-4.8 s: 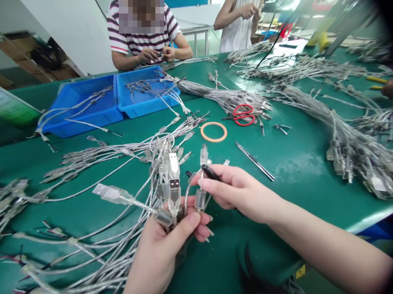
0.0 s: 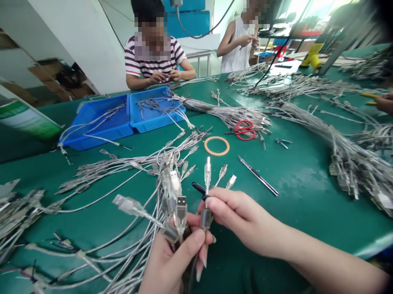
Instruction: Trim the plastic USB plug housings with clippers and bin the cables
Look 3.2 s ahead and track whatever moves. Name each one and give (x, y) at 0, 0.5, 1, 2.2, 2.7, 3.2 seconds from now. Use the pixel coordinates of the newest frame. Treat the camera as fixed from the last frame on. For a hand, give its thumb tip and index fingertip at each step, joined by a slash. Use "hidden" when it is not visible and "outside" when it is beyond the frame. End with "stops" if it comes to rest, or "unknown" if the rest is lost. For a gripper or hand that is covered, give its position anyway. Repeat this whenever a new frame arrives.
black-handled clippers: (201, 192) (224, 186) (199, 198) (193, 207) (240, 151) (209, 187)
bunch of silver USB cables: (174, 229) (175, 229) (172, 232) hidden hidden (160, 211)
silver USB cable with clear plug: (206, 218) (210, 217) (206, 216) (199, 210) (203, 186) (211, 176)
silver USB cable with clear plug: (221, 175) (221, 175) (221, 175) (221, 175) (221, 175) (230, 180)
left hand: (204, 226)/(200, 224) (212, 228)/(206, 221) (207, 225)/(203, 223) unknown
right hand: (204, 205)/(199, 219) (207, 189)/(216, 204) (204, 206)/(210, 225) (195, 220)/(194, 223) (226, 163)/(221, 157) (213, 208)/(205, 208)

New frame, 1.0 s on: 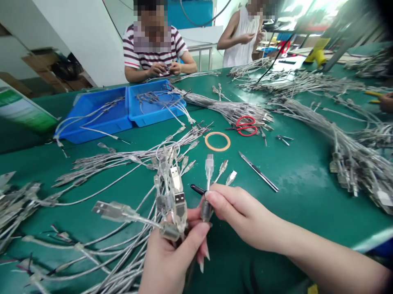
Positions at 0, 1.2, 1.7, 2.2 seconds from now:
black-handled clippers: (200, 192) (193, 202) (243, 147) (209, 182)
bunch of silver USB cables: (172, 225) hidden hidden (160, 204)
silver USB cable with clear plug: (206, 211) (199, 205) (204, 181) (212, 172)
silver USB cable with clear plug: (222, 171) (222, 171) (222, 171) (231, 176)
right hand: (205, 200)/(211, 220) (196, 214)/(195, 217) (228, 158)/(223, 152) (214, 203)/(205, 203)

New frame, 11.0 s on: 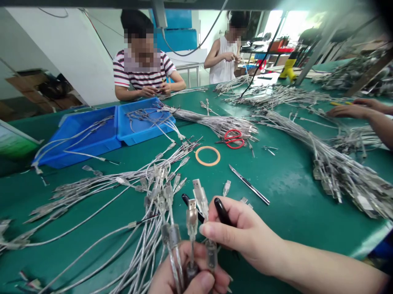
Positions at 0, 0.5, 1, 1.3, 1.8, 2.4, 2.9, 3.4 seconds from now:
black-handled clippers: (220, 211) (219, 211) (216, 213) (193, 239) (210, 258) (193, 221) (215, 209) (213, 213)
silver USB cable with clear plug: (211, 255) (207, 253) (199, 252) (198, 246) (199, 244) (203, 242) (206, 241) (203, 246)
silver USB cable with clear plug: hidden hidden hidden (179, 254) (180, 247) (181, 251) (189, 262) (186, 256)
right hand: (201, 229)/(214, 229) (199, 228)/(211, 228) (206, 209)/(200, 222) (203, 242)/(190, 242) (199, 265)/(192, 253) (200, 226)/(201, 241) (200, 220)/(210, 225) (199, 223)/(202, 232)

